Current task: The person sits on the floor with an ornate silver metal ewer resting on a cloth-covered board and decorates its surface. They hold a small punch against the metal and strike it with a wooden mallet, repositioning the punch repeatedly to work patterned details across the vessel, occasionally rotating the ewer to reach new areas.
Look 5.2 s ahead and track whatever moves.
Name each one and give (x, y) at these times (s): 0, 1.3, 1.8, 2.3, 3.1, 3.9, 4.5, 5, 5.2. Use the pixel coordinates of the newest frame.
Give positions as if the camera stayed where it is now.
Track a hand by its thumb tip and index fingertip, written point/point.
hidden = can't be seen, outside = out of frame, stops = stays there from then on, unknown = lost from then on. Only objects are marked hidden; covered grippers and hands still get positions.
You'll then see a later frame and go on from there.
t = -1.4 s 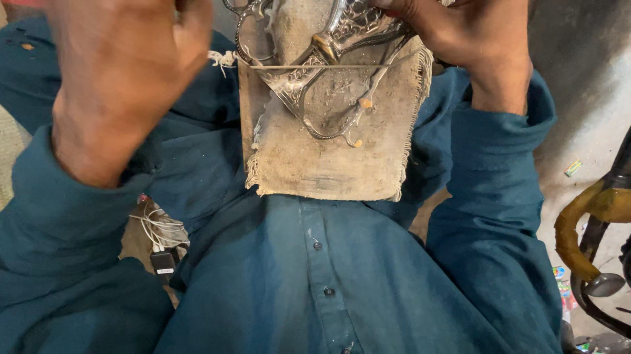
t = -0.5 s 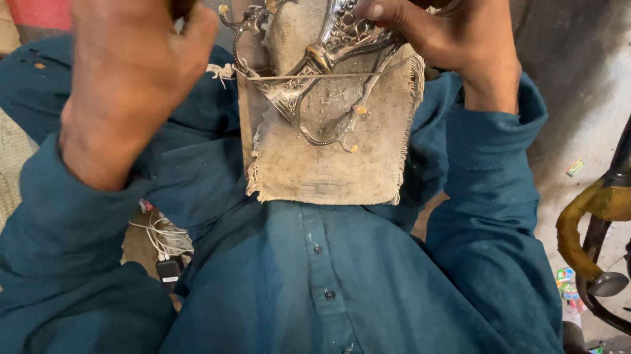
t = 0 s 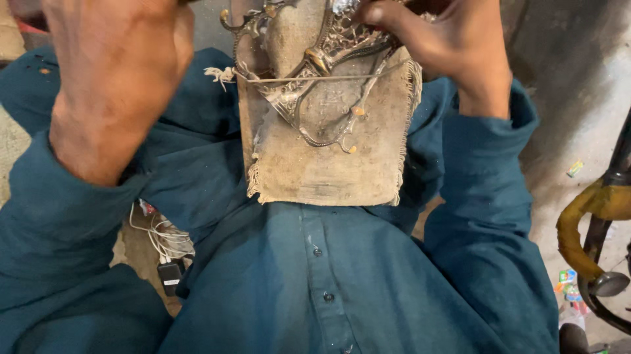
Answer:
wooden mallet stick: hidden (176, 12) (185, 26) (175, 19) (158, 8) hidden hidden hidden hidden
left hand: (149, 20)/(153, 14) (174, 37)/(163, 5) (173, 52)/(166, 14) (160, 14)/(157, 7) (150, 20)/(153, 31) (154, 10)/(153, 9) (154, 10)/outside (156, 3)/outside unknown
right hand: (390, 10)/(384, 8) (433, 11)/outside (384, 29)/(385, 20) (376, 32)/(396, 27) unknown

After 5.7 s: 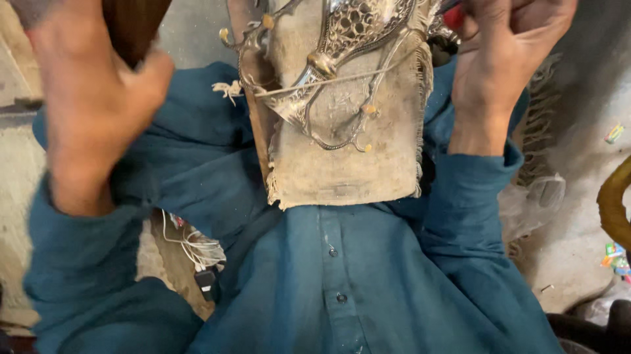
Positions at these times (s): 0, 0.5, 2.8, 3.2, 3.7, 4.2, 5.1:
wooden mallet stick: (133, 22) (157, 20) hidden hidden hidden hidden hidden
small dark metal punch: (446, 6) (389, 15) hidden hidden hidden hidden hidden
left hand: (147, 54)/(115, 0) (167, 73)/(137, 4) outside outside outside outside outside
right hand: outside (391, 6)/outside outside outside outside outside outside

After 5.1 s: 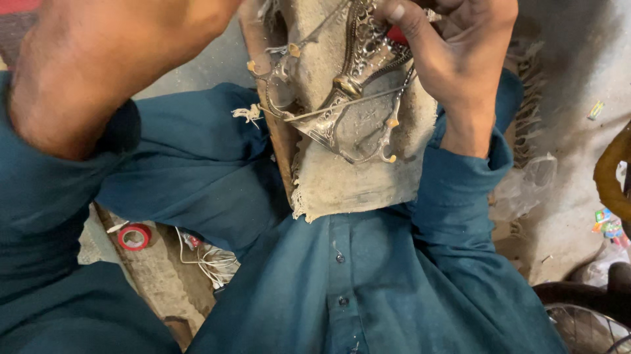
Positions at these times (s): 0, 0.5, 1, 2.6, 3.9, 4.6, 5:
ornate silver ewer: (373, 37) (373, 37) (373, 37) (354, 32) hidden (324, 26) (324, 26)
thin knotted cord: (345, 103) (345, 103) (345, 103) hidden (326, 86) (351, 50) (331, 58)
right hand: (400, 8)/outside (397, 5)/outside outside (436, 31)/(419, 49) unknown

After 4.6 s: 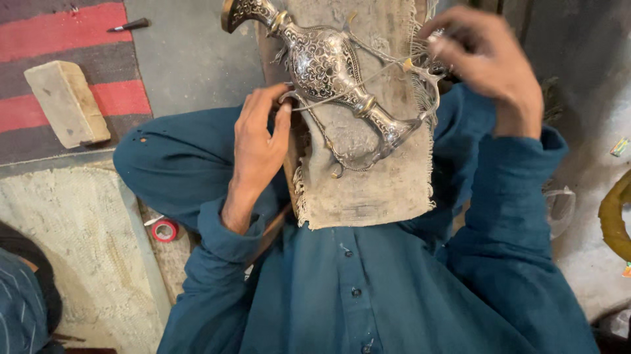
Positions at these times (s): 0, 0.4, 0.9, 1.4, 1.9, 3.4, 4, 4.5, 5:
wooden mallet stick: (274, 228) (274, 228) (221, 183) (145, 117) (222, 39) (210, 13) (237, 4) (209, 2) outside
small dark metal punch: hidden (449, 32) (368, 28) (344, 36) (345, 28) (347, 26) (347, 27) (346, 28) (349, 15)
thin knotted cord: (345, 92) (327, 99) stops
left hand: (287, 109)/(285, 94) (270, 144)/(268, 134) (283, 218)/(280, 197) (159, 192)/(136, 158) (202, 72)/(191, 10) (173, 17)/(157, 11) (174, 10)/outside (179, 6)/outside outside
right hand: (431, 42)/(429, 34) (440, 51)/(442, 31) (358, 40)/(366, 33) (344, 48)/(347, 19) (337, 51)/(353, 6) (335, 51)/(352, 11) (337, 49)/(350, 10) (337, 49)/(350, 1) (338, 40)/outside

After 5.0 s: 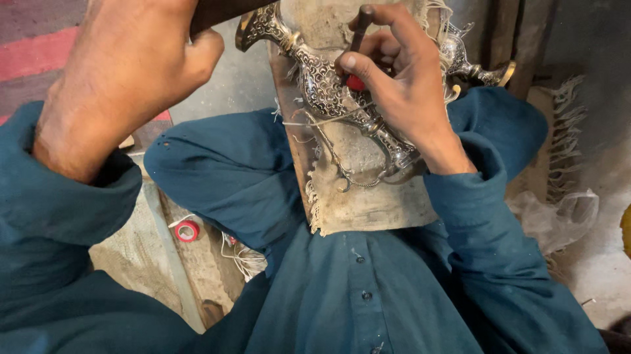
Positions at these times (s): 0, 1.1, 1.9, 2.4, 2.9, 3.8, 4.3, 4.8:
wooden mallet stick: (229, 10) (195, 32) (240, 74) (254, 76) hidden hidden (243, 38) (240, 25)
small dark metal punch: (358, 37) (351, 41) (368, 54) (370, 57) (366, 59) (364, 63) (366, 57) (366, 55)
left hand: (190, 33)/(200, 1) (190, 55)/(189, 40) (256, 133)/(236, 92) (233, 131)/(225, 79) (190, 73)/(189, 62) (184, 72)/(186, 62) (190, 63)/(191, 53) (190, 53)/(192, 45)
right hand: (348, 61)/(364, 21) (341, 65)/(350, 26) (362, 77)/(371, 52) (365, 72)/(370, 53) (357, 73)/(371, 66) (361, 72)/(367, 70) (363, 71)/(370, 66) (361, 73)/(372, 67)

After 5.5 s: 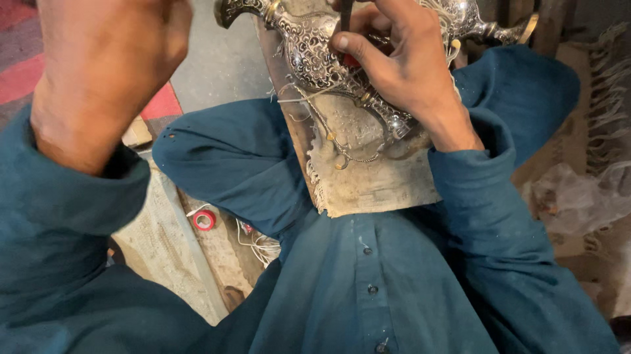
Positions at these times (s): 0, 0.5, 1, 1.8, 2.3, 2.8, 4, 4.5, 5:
wooden mallet stick: (207, 22) (210, 37) (225, 59) hidden hidden (249, 40) (193, 27) (267, 58) (338, 130)
small dark metal punch: (345, 20) (351, 28) (357, 37) (358, 38) (356, 41) (356, 39) (360, 29) (441, 9) (384, 21)
left hand: (161, 22)/(165, 10) (207, 72)/(191, 22) (210, 89)/(202, 55) (172, 86)/(178, 71) unknown
right hand: (343, 39)/(348, 20) (348, 51)/(352, 17) (355, 49)/(359, 41) (353, 52)/(362, 35) (352, 55)/(360, 36) (354, 57)/(354, 25) (357, 54)/(356, 25) (442, 18)/outside (381, 42)/(384, 3)

